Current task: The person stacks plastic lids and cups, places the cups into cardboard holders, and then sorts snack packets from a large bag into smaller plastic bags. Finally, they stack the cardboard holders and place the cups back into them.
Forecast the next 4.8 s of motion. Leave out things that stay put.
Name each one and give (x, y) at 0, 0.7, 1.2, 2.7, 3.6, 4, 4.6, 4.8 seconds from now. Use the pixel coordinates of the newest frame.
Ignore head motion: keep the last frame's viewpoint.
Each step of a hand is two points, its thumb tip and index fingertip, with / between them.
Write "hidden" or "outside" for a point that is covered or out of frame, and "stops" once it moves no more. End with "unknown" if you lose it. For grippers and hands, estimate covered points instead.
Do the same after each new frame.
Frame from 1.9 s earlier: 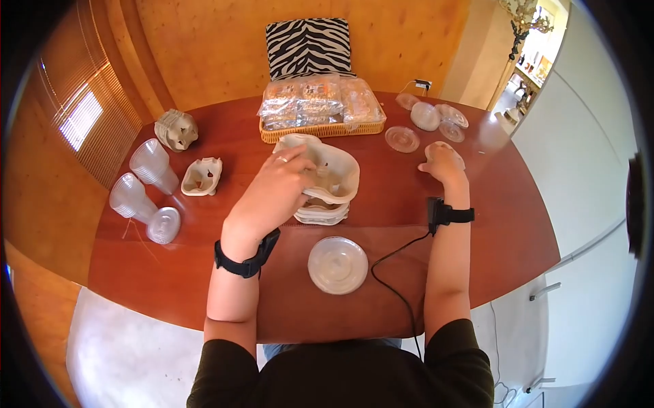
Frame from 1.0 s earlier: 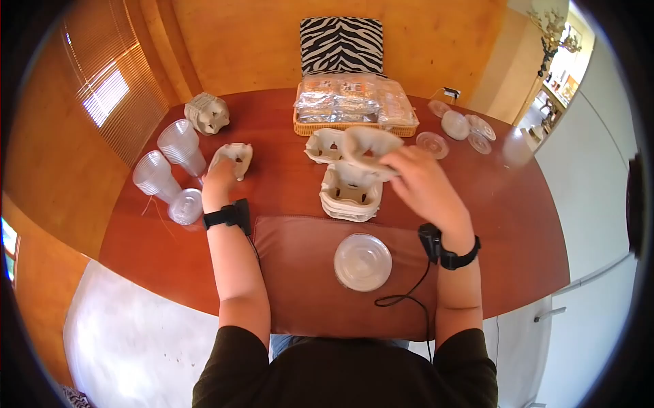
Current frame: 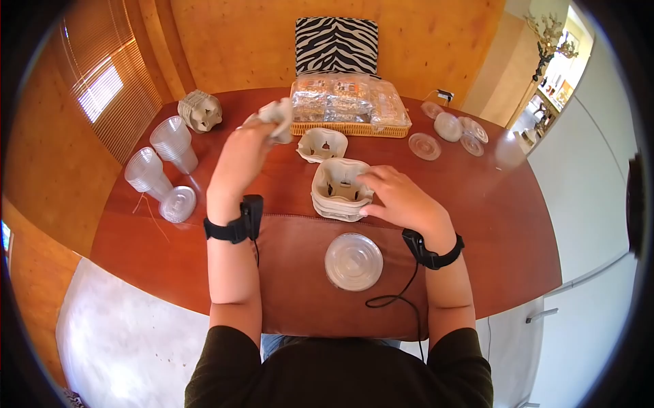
cardboard cup holder: (274, 120) (345, 178) (340, 179) hidden hidden hidden hidden hidden
cardboard cup holder: (323, 146) (323, 146) (323, 144) (340, 174) hidden hidden hidden hidden
stack of cardboard cup holders: (340, 198) (340, 198) (340, 198) (339, 186) (535, 200) stops
left hand: (268, 143)/(277, 133) (318, 157)/(321, 146) (307, 163)/(306, 153) (314, 203)/(305, 162) (322, 216)/(322, 174) (328, 219)/(332, 182) (333, 272)/(352, 241) (339, 275)/(363, 238)
right hand: (366, 209)/(362, 180) (358, 216)/(361, 203) (354, 212)/(362, 207) (353, 217)/(342, 193) (520, 210)/(533, 195) (505, 181)/(518, 167) (356, 269)/(361, 246) (357, 273)/(361, 246)

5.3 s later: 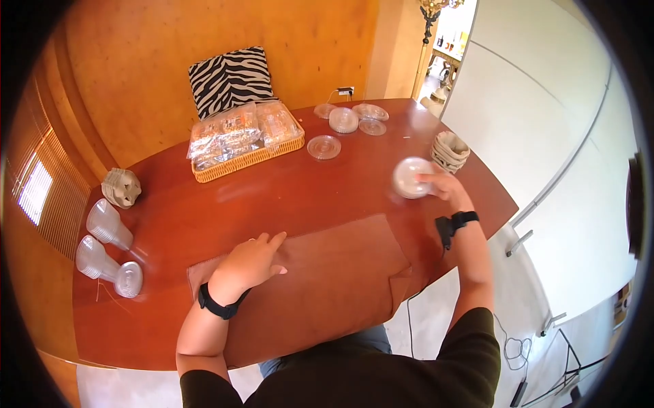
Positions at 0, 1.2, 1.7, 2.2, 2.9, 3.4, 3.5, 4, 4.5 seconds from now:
stack of clear plastic lids: (413, 177) (439, 187) stops
clear plastic snack bag: (226, 133) (227, 134) (226, 134) (245, 154) (253, 188) (243, 176) (239, 183) (240, 214) (215, 217)
bunch of round snack packets: hidden hidden hidden (231, 152) (239, 186) (239, 171) (244, 174) (243, 207) (215, 215)
left hand: (280, 271)/(281, 234) (246, 238)/(237, 203) unknown
right hand: (417, 177)/(416, 164) (253, 138)/(262, 135) (245, 130)/(249, 129) (284, 141)/(285, 140) (278, 139)/(264, 149) (276, 140)/(265, 149) (276, 145)/(266, 153) (275, 179)/(281, 184) (210, 168)/(215, 166)

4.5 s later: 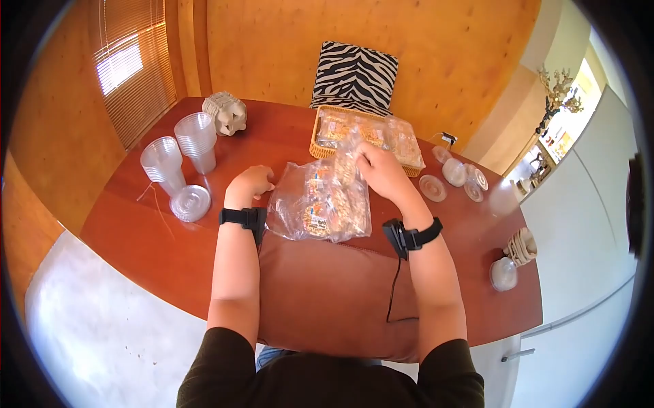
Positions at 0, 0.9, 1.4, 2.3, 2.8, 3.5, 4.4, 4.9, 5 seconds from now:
clear plastic snack bag: (322, 198) (380, 177) (462, 164) (275, 133) (274, 123) (270, 128) stops
clear plastic snack bag: (349, 132) (349, 132) (349, 132) (354, 134) (353, 132) (370, 173) (341, 175) (293, 176) (288, 171)
bunch of round snack packets: (333, 199) (323, 198) (345, 208) stops
bunch of square snack packets: (349, 133) (349, 133) (349, 133) (354, 135) (353, 132) (377, 180) (363, 177) (304, 182) (299, 179)
left hand: (271, 187)/(271, 177) (282, 193)/(286, 183) (299, 168)/(289, 159) (265, 155)/(239, 131) (278, 166)/(265, 141) (337, 153)/(314, 141) (293, 155)/(290, 130) (240, 172)/(241, 159) (245, 172)/(246, 162)
right hand: (357, 157)/(360, 157) (424, 119)/(425, 126) (488, 139)/(482, 139) (379, 150)/(385, 128) (385, 142)/(385, 128) (417, 162)/(412, 155) (403, 157)/(386, 157) (312, 131)/(317, 137) (301, 117)/(309, 124)

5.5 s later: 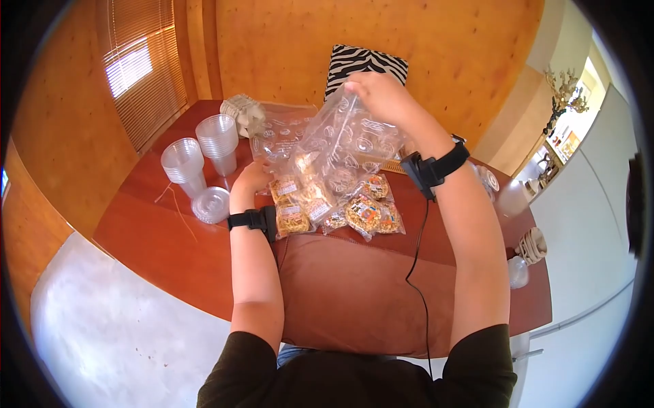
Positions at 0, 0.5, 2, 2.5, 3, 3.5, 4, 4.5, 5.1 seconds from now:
clear plastic snack bag: (342, 143) (415, 126) (499, 212) stops
clear plastic snack bag: (423, 146) (423, 146) (423, 146) (419, 143) (431, 127) (376, 153) (391, 143) (385, 147) (390, 146)
bunch of square snack packets: (300, 198) (324, 189) stops
bunch of pale snack packets: hidden hidden (422, 145) (419, 143) (430, 129) (375, 153) (390, 143) (383, 147) (388, 149)
left hand: (271, 177)/(269, 163) (279, 175)/(271, 164) (309, 180)/(301, 157) (317, 182)/(311, 159) (357, 175)/(348, 152) (369, 148)/(381, 146) (374, 138)/(387, 143) (382, 151)/(383, 144) (393, 161)/(389, 147)
right hand: (348, 84)/(351, 90) (480, 98)/(472, 99) (436, 156)/(436, 173) (406, 155)/(430, 146) (452, 147)/(430, 138) (431, 172)/(413, 167) (415, 185)/(415, 162) (418, 184)/(439, 159) (435, 179)/(439, 162)

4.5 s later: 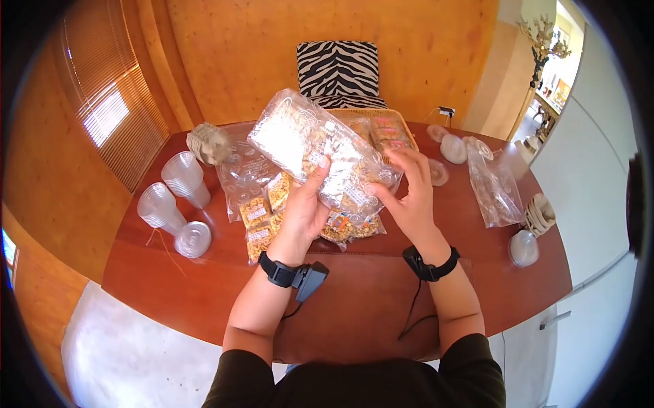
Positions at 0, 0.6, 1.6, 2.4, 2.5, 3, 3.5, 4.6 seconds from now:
clear plastic snack bag: (323, 155) (330, 152) (365, 202) (337, 217) (333, 220) (329, 219) (313, 210) (333, 242)
bunch of pale snack packets: (323, 155) (329, 155) (368, 202) (341, 216) (338, 219) (335, 220) (317, 213) (335, 206)
left hand: (322, 159)/(330, 148) (335, 169)/(335, 151) (328, 187)/(321, 182) (307, 163)/(314, 158) (306, 169)/(311, 152) (301, 172)/(300, 151) (274, 165)/(270, 151) (295, 165)/(299, 140)
right hand: (373, 186)/(390, 152) (392, 177)/(394, 154) (377, 183)/(368, 176) (351, 241)/(336, 195) (356, 231)/(337, 198) (361, 203)/(345, 200) (367, 220)/(356, 205) (376, 184)/(361, 202)

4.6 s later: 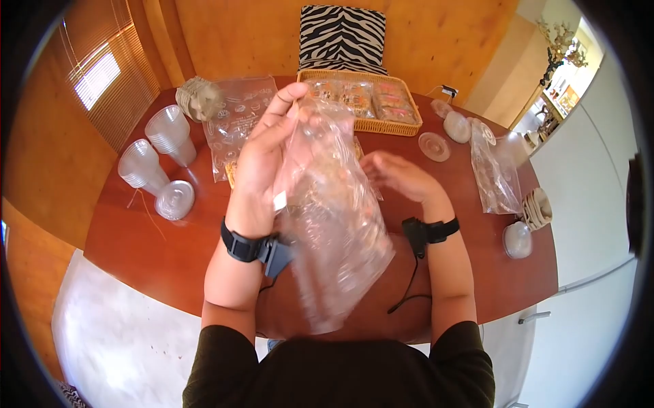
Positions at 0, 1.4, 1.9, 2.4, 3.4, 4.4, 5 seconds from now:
clear plastic snack bag: (332, 209) (266, 161) (266, 150) (312, 104) (491, 146) (499, 163) (499, 163)
clear plastic snack bag: (345, 97) (345, 97) (345, 97) (345, 97) (345, 97) (340, 95) (363, 92)
bunch of pale snack packets: (332, 168) (325, 141) (326, 125) (314, 159) (323, 153) stops
left hand: (294, 115)/(301, 86) (220, 124)/(220, 117) (241, 125)/(239, 115) (244, 102)/(232, 85) (337, 200)/(350, 166) (332, 202)/(338, 172) (335, 192)/(339, 164)
right hand: (380, 149)/(360, 168) (295, 107)/(310, 106) (291, 75)/(310, 79) (300, 18)/(316, 31) (518, 175)/(519, 180) (362, 113)/(377, 111) (409, 82)/(405, 81)

